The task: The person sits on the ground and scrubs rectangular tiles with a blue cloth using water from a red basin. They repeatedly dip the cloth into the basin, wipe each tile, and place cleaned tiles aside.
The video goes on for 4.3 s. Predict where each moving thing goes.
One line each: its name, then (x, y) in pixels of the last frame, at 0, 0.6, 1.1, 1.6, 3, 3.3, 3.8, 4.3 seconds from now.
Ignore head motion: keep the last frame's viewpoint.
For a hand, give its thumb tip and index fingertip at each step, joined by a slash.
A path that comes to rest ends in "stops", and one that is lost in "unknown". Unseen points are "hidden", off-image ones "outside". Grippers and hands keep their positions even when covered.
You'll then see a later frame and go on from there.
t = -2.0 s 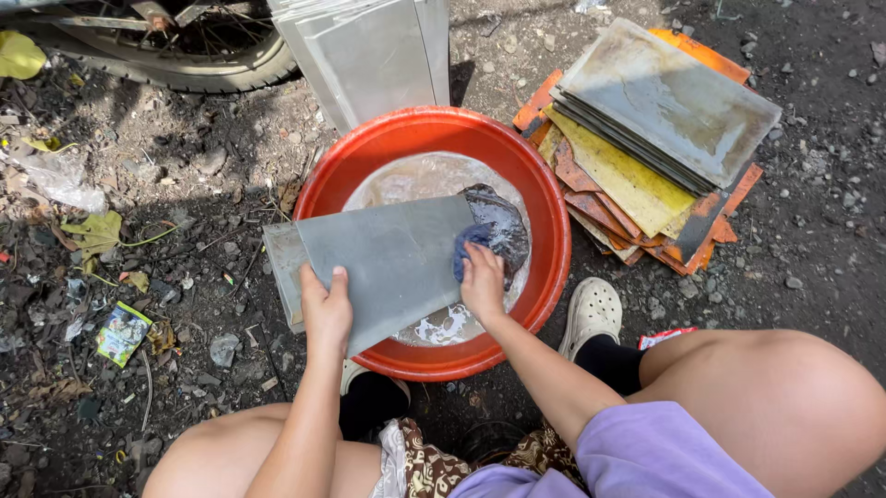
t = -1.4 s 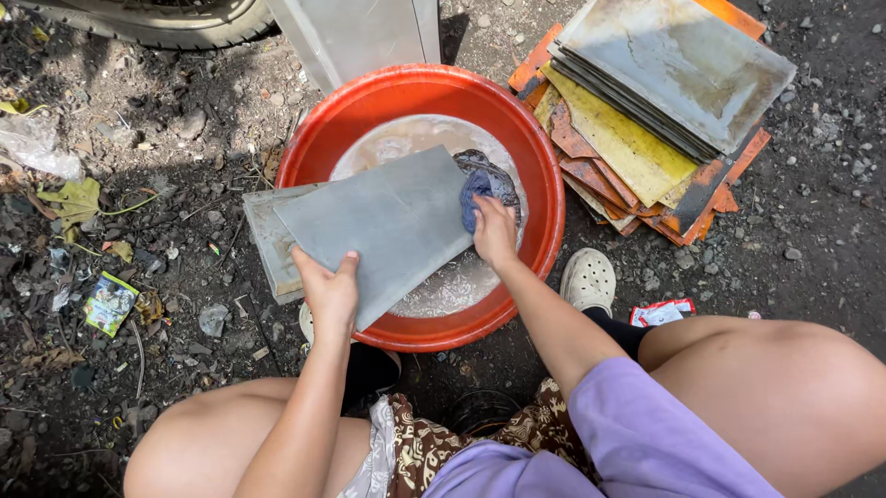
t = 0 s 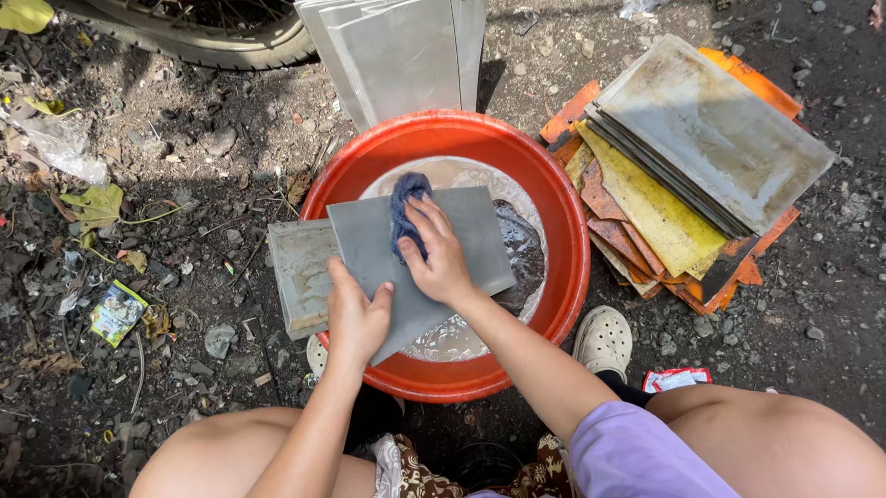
blue cloth: (410, 210) (527, 192) (557, 106) (599, 117) (532, 149) (423, 212) (406, 237) (463, 225)
gray rectangular tile: (422, 263) (437, 268) (527, 229) (548, 237) (477, 259) (459, 254) (434, 256) (431, 266)
left hand: (386, 285)/(355, 263) (392, 298)/(362, 275) (428, 244)/(402, 211) (530, 193)/(518, 167) (437, 258)/(424, 228) (406, 253)/(388, 219) (373, 260)/(351, 235) (386, 268)/(364, 243)
right hand: (410, 242)/(415, 215) (513, 151)/(522, 151) (537, 130)/(569, 81) (593, 134)/(631, 60) (530, 160)/(559, 106) (425, 236)/(426, 203) (396, 260)/(407, 228) (455, 242)/(465, 222)

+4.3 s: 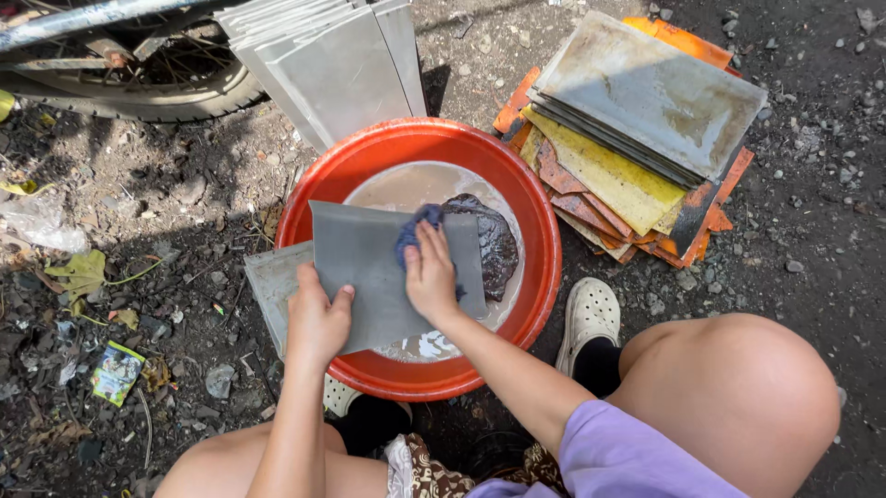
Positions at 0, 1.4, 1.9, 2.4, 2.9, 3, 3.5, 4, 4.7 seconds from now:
blue cloth: (419, 231) (472, 237) (481, 247) (471, 239) (440, 257) (415, 295) hidden hidden (457, 345)
gray rectangular tile: (392, 274) (354, 202) (339, 60) (336, 89) (347, 82) stops
gray tile with dark stains: (274, 290) (274, 290) (274, 290) (274, 290) (303, 288) (302, 289) (299, 301) (302, 300) (273, 302)
left hand: (347, 284)/(322, 264) (295, 198)/(292, 173) (267, 28)/(279, 21) (303, 85)/(308, 50) (262, 297)/(250, 308) (267, 306)/(253, 313) (298, 326)/(263, 322) (287, 312)/(251, 322) (257, 285)/(237, 280)
right hand: (414, 248)/(422, 228) (468, 244)/(470, 230) (456, 257)/(459, 243) (450, 258)/(453, 245) (421, 276)/(422, 267) (401, 329)/(396, 318) (458, 345)/(440, 335) (447, 357)/(443, 328) (455, 347)/(442, 340)

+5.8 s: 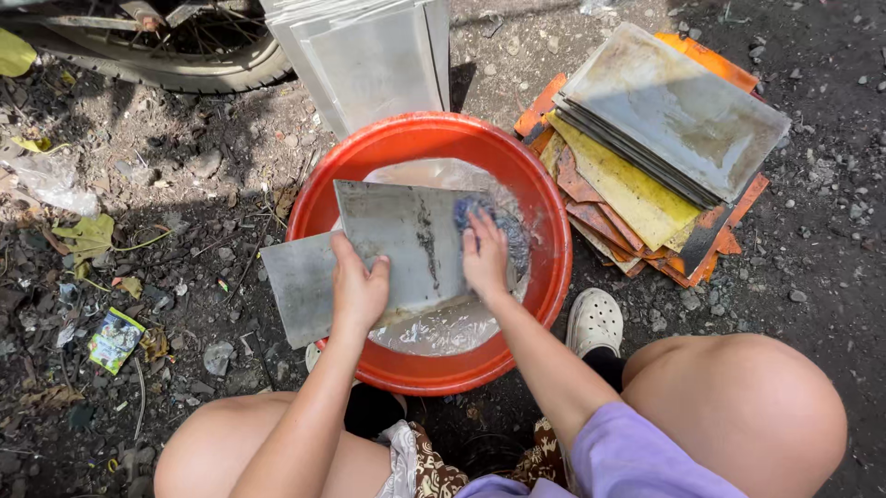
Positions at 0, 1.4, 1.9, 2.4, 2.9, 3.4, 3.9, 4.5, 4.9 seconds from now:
blue cloth: (478, 217) (474, 174) (429, 177) (416, 233) (397, 225) (389, 216) (396, 177) (414, 236) (419, 255)
gray tile with dark stains: (413, 246) (457, 195) (472, 198) (482, 214) (486, 217) (476, 208) (476, 204) (471, 217) (480, 234)
left hand: (380, 255)/(347, 229) (387, 240)/(355, 215) (386, 239)/(356, 220) (379, 243)/(351, 220) (382, 245)/(352, 223) (378, 250)/(348, 229) (387, 252)/(352, 224) (380, 247)/(347, 220) (387, 239)/(354, 209)
right hand: (469, 225)/(469, 207) (475, 183)/(470, 161) (430, 192)/(444, 171) (421, 264)/(420, 234) (403, 251)/(403, 234) (396, 227)/(397, 220) (397, 201)/(396, 185) (428, 261)/(425, 239) (427, 280)/(425, 258)

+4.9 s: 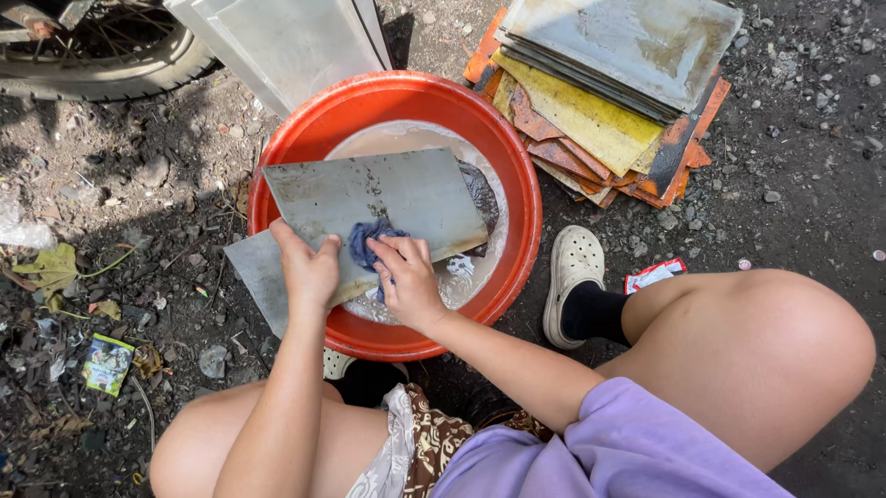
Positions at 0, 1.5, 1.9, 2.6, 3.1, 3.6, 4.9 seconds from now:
blue cloth: (372, 245) hidden (443, 298) (266, 222) (359, 212) (321, 194) (384, 174)
gray tile with dark stains: (375, 217) (340, 213) (341, 218) (356, 246) (346, 226) stops
left hand: (334, 235)/(291, 212) (291, 235)/(269, 220) (290, 234)/(266, 218) (306, 253)/(273, 238) (315, 261)/(283, 248) (305, 260)/(265, 244) (310, 260)/(271, 251)
right hand: (387, 268)/(379, 247) (460, 295)/(439, 288) (450, 305)/(432, 294) (293, 219)/(279, 194) (377, 225)/(371, 199) (331, 196)/(323, 178) (381, 187)/(377, 170)

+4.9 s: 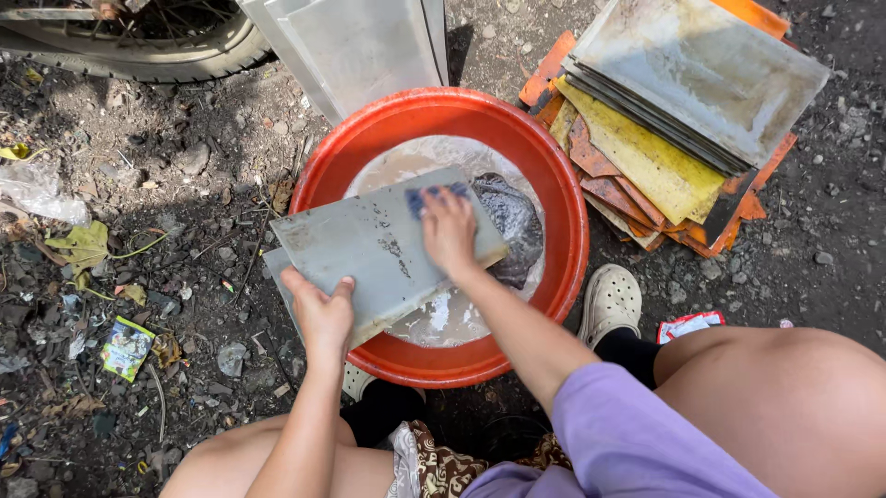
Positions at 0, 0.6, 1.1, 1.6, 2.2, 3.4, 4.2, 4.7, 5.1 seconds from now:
blue cloth: (432, 199) (395, 276) (533, 281) (532, 288) (496, 314) (500, 317) (386, 282) (464, 232) (403, 243)
gray tile with dark stains: (386, 252) (390, 237) (413, 227) (480, 269) (430, 266) (417, 263) (417, 268) (408, 270) (418, 265)
left hand: (348, 283)/(310, 268) (346, 272)/(308, 262) (336, 233)/(327, 218) (450, 316)/(480, 316) (375, 272)/(321, 242) (354, 260)/(332, 247) (365, 279)/(338, 240) (365, 284)/(330, 250) (373, 278)/(333, 247)
right hand: (428, 213)/(425, 194) (397, 298)/(392, 280) (556, 262)/(540, 257) (548, 244)/(517, 252) (508, 272)/(483, 264) (517, 326)/(507, 315) (386, 277)/(374, 247) (466, 245)/(463, 219) (411, 253)/(408, 222)

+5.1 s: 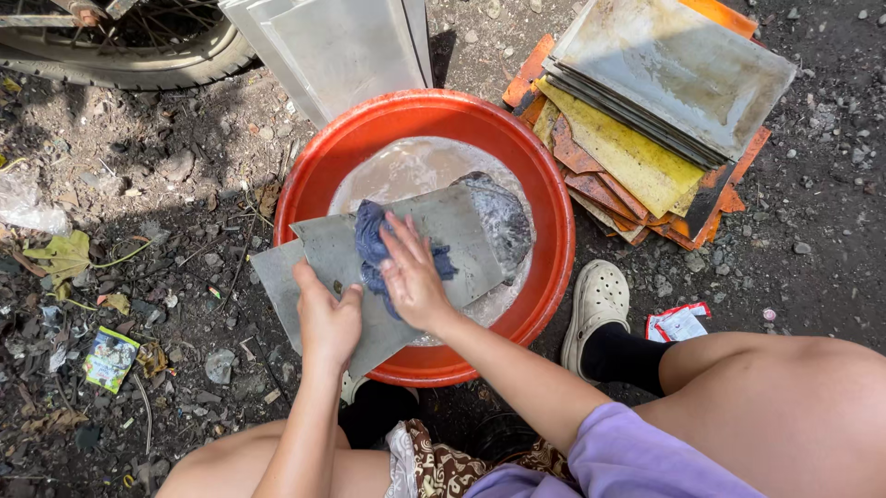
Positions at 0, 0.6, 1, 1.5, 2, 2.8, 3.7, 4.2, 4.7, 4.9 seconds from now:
blue cloth: (383, 249) (394, 249) (452, 186) (468, 190) (457, 211) (437, 212) (374, 281) (387, 285) (420, 274) (439, 195)
gray tile with dark stains: (399, 271) (396, 265) (391, 270) (388, 269) (389, 272) (380, 276) (383, 272) stops
left hand: (353, 286)/(311, 256) (348, 279)/(308, 256) (349, 282)/(311, 257) (349, 285)/(309, 264) (348, 285)/(306, 258) (347, 285)/(304, 258) (335, 285)/(301, 263) (339, 277)/(296, 247) (337, 277)/(298, 251) (345, 281)/(309, 265)
right hand: (392, 259)/(387, 228) (391, 272)/(386, 241) (448, 185)/(452, 165) (466, 198)/(466, 180) (449, 204)/(448, 196) (442, 219)/(438, 200) (385, 297)/(376, 275) (398, 307)/(390, 281) (431, 289)/(422, 265) (434, 200)/(434, 179)

